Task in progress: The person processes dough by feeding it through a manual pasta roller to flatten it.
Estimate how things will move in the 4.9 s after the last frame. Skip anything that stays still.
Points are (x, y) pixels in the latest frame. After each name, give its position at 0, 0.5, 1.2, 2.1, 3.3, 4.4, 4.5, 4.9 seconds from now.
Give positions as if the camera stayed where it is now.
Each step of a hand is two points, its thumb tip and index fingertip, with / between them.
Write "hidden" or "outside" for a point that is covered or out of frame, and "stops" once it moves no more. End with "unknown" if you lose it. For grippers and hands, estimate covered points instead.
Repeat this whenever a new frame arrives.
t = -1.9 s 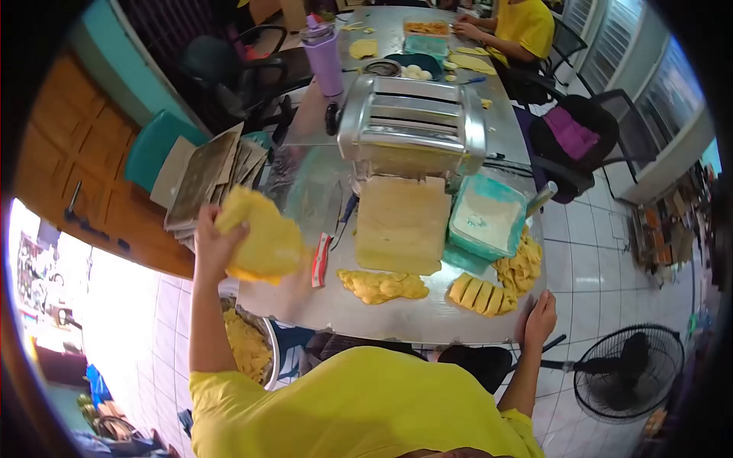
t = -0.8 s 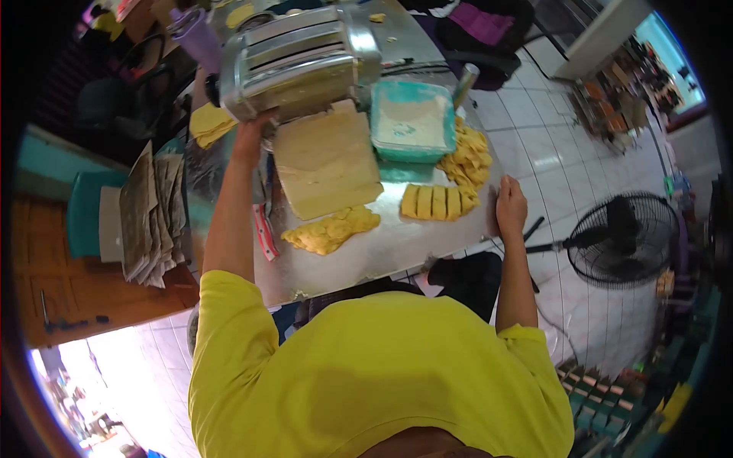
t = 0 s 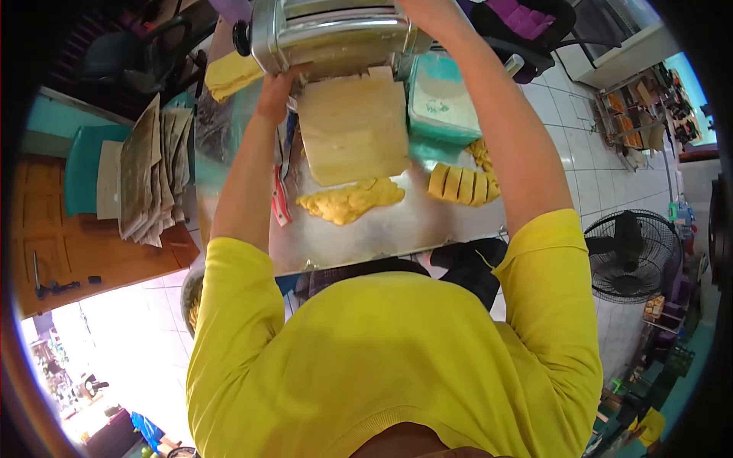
long lump of yellow dough: (350, 200) (362, 194) (240, 183) (238, 229) stops
yellow dough piece: (438, 180) (438, 180) (432, 156) (386, 205) (395, 209) (372, 244) (370, 243) (375, 214)
left hand: (305, 73)/(302, 58) (380, 206)/(362, 158) (253, 190)/(232, 183) (384, 210)/(387, 194) (390, 222)/(389, 190) (375, 221)/(390, 220) (376, 223)/(388, 222) (386, 203)/(390, 200)
right hand: outside (436, 134)/(438, 109) (438, 149)/(436, 150) (395, 209)/(393, 199) (407, 208)/(402, 193) (389, 233)/(376, 218) (389, 237)/(376, 218) (404, 206)/(402, 197)

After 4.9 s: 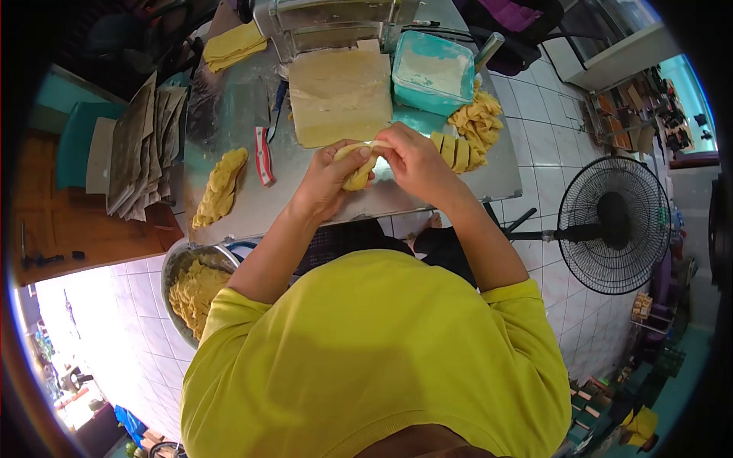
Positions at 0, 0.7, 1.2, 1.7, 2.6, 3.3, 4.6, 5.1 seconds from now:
yellow dough piece: (356, 164) (346, 156) (366, 148) (372, 157) (417, 76) outside outside outside
left hand: (366, 150)/(371, 151) (342, 145)/(345, 128) (367, 140)/(368, 138) (371, 167)/(371, 156) (343, 111)/(341, 94) outside outside outside
right hand: (384, 155)/(382, 144) (380, 153)/(369, 136) (370, 149)/(365, 133) (380, 157)/(383, 147) (431, 76)/(431, 74) outside outside outside

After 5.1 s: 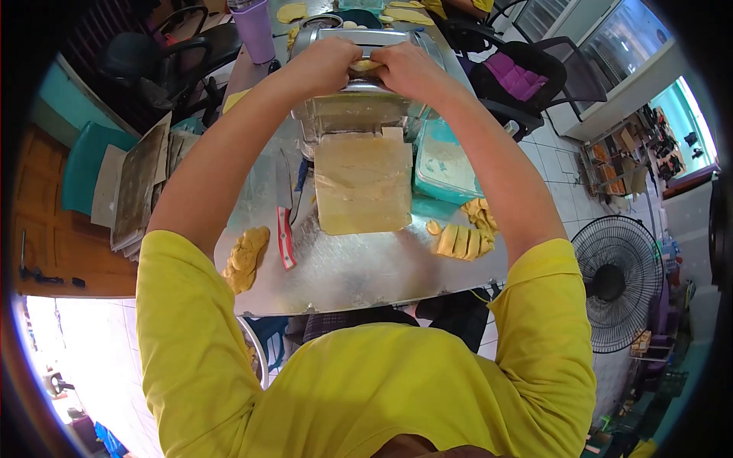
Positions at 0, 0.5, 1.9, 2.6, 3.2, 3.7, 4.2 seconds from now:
yellow dough piece: (365, 66) (367, 66) (360, 133) (362, 146) (358, 155) (358, 163) (363, 189)
left hand: (348, 68)/(354, 61) (354, 69)/(357, 61) (353, 123)/(347, 117) (349, 143)/(353, 136) (349, 177)/(347, 171) (343, 196)/(336, 173) (346, 226)/(350, 209)
right hand: (376, 71)/(377, 66) (380, 70)/(373, 64) (358, 70)/(358, 68) (398, 136)/(399, 123) (370, 180)/(376, 167) (377, 194)/(382, 178) (387, 226)/(377, 209)

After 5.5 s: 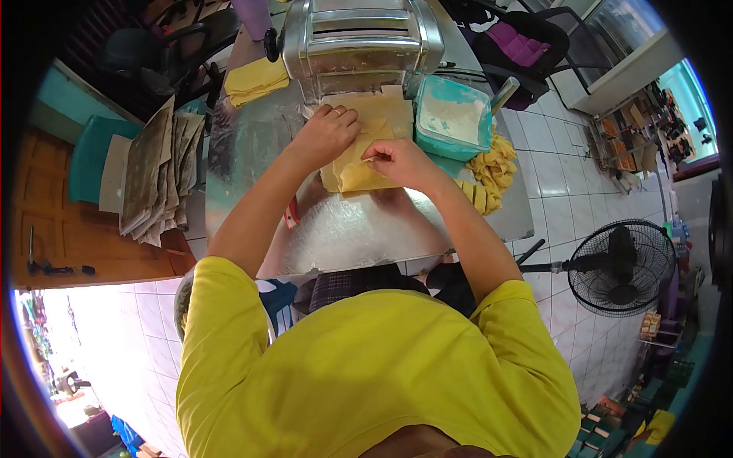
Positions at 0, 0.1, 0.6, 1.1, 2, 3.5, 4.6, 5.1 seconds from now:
yellow dough piece: (362, 149) (362, 147) (363, 138) (363, 74) (364, 9) (340, 30) (354, 93) (356, 106)
left hand: (353, 137)/(351, 129) (356, 130)/(351, 123) (358, 125)/(361, 109) (365, 78)/(367, 64) (360, 19)/(364, 13) (349, 69)/(338, 63) (337, 96)/(334, 93) (339, 127)/(327, 122)
right hand: (373, 165)/(367, 159) (369, 159)/(365, 153) (366, 116)/(365, 104) (367, 59)/(370, 57) (363, 28)/(373, 8) (332, 35)/(353, 31) (382, 50)/(384, 37) (382, 117)/(384, 113)

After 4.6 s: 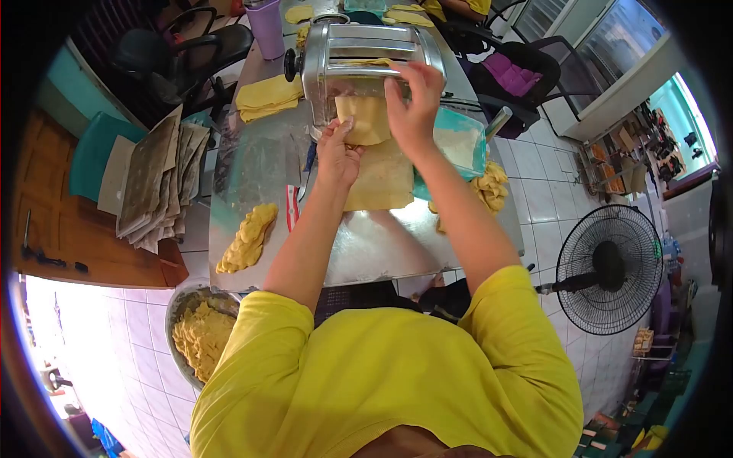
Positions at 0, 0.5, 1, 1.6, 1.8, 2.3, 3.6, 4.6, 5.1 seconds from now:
yellow dough piece: (363, 118) (364, 129) (365, 138) (365, 162) stops
yellow dough piece: (448, 217) (448, 217) (448, 217) (448, 217) (448, 217) (431, 213) (371, 250) (392, 231) (452, 135)
left hand: (347, 119)/(344, 116) (347, 148)/(336, 143) (346, 175)/(352, 150) (345, 202)/(352, 177) (347, 206)/(346, 192) (399, 219)/(398, 200) (386, 248)/(388, 245) (395, 239)/(398, 226) (394, 204)/(388, 177)
right hand: (394, 79)/(397, 67) (387, 141)/(388, 138) (389, 171)/(393, 149) (386, 197)/(382, 183) (397, 209)/(404, 194) (434, 224)/(437, 215) (396, 260)/(393, 249) (406, 225)/(406, 215) (466, 138)/(461, 132)

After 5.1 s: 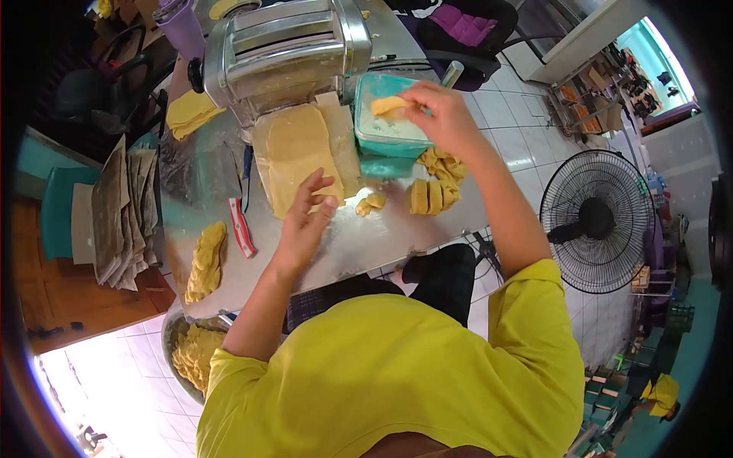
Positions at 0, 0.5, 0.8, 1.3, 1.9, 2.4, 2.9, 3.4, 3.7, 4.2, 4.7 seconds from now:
yellow dough piece: (389, 106) (401, 82) (290, 13) (276, 34) (271, 37) (274, 39) (269, 42) (271, 93) (282, 94) (274, 109) (275, 119)
left hand: (333, 202)/(324, 171) (291, 171)/(285, 142) (255, 25)/outside (261, 44)/(271, 21) (259, 45)/(266, 17) (260, 45)/(263, 37) (263, 43)/(266, 36) (282, 93)/(259, 99) (283, 91)/(275, 91) (279, 112)/(277, 109) (284, 134)/(282, 129)
right hand: (405, 108)/(399, 102) (411, 85)/(411, 82) (298, 12)/(299, 5) (281, 41)/(273, 33) (286, 42)/(282, 40) (286, 40)/(284, 35) (277, 39)/(282, 36) (259, 50)/(274, 47) (255, 47)/(264, 45) (242, 54)/(264, 49) (262, 47)/(274, 47)

